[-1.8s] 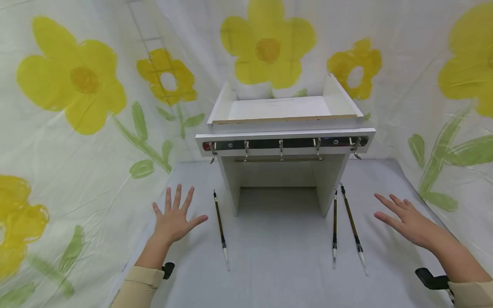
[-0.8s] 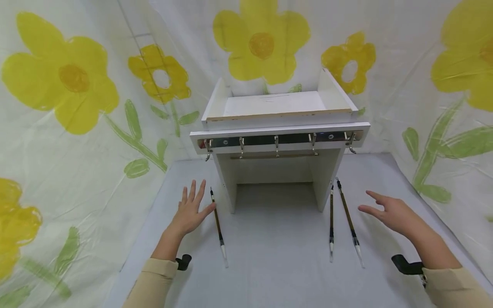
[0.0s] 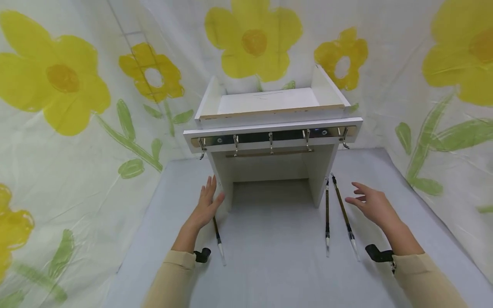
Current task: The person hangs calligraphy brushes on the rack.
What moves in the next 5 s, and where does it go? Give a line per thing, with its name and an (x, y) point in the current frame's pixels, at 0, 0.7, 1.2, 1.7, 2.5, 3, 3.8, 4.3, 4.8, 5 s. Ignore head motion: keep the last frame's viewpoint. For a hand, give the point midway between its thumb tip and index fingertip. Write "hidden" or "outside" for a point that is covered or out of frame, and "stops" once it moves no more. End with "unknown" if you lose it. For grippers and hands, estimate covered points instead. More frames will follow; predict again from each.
large brown calligraphy brush: (344, 215) (344, 215) (342, 214) (343, 212) (345, 201) (349, 198) (352, 193) stops
right hand: (345, 192) (339, 201) (336, 207) (340, 205) (341, 199) (345, 195) stops

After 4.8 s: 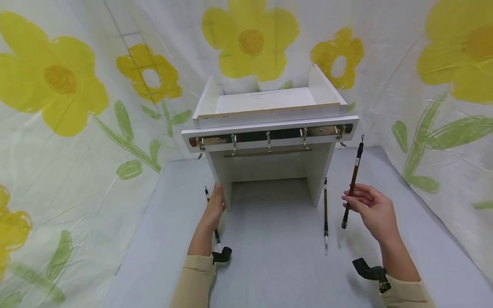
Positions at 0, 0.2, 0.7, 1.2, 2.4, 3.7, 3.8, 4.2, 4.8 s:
large brown calligraphy brush: (351, 189) (352, 189) (351, 189) (352, 190) (347, 193) (327, 196) (325, 196) (320, 197) (314, 199)
right hand: (345, 192) (344, 192) (344, 193) (345, 194) (340, 200) (321, 204) (319, 203) (315, 205) (308, 208)

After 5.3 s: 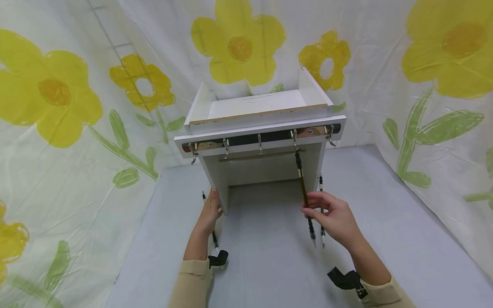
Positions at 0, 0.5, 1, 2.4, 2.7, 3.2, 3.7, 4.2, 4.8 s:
large brown calligraphy brush: (305, 198) (305, 199) (306, 197) (304, 196) (303, 192) (300, 186) (298, 183) (292, 181) (292, 181)
right hand: (301, 206) (299, 206) (299, 205) (298, 201) (296, 198) (295, 193) (298, 193) (306, 191) (319, 195)

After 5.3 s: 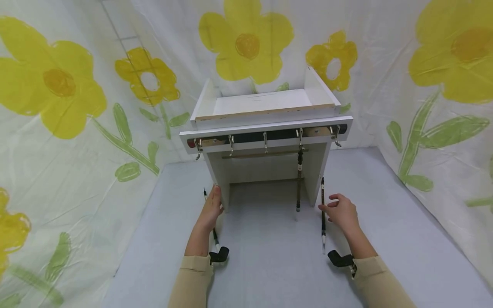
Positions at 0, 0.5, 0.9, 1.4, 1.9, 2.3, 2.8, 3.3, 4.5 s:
medium brown calligraphy brush: (324, 214) (324, 214) (325, 212) (329, 211) (331, 208) (332, 201) (332, 193) (336, 184) (337, 177)
right hand: (322, 203) (320, 208) (322, 209) (324, 210) (325, 207) (327, 199) (327, 191) (329, 185) (324, 185)

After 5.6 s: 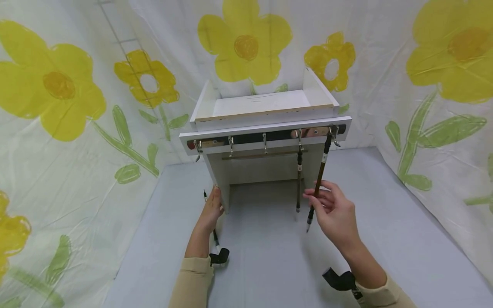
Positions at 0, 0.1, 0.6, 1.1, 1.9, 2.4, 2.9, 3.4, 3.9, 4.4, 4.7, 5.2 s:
medium brown calligraphy brush: (319, 181) (317, 182) (307, 188) (296, 192) (281, 198) (277, 199) (276, 197) (270, 190) (269, 187) (266, 184) stops
right hand: (308, 192) (306, 193) (297, 198) (287, 203) (275, 210) (273, 210) (272, 207) (265, 202) (268, 202) (282, 196) (297, 186) (328, 170)

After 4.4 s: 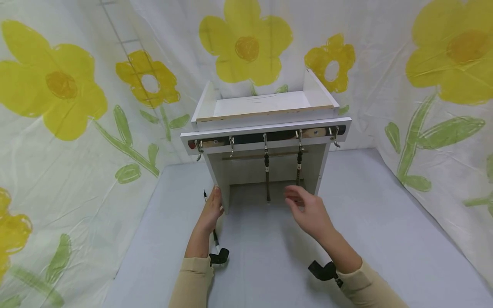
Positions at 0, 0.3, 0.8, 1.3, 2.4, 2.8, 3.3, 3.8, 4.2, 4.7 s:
right hand: (282, 196) (297, 186) (328, 170) (323, 171) (317, 174) stops

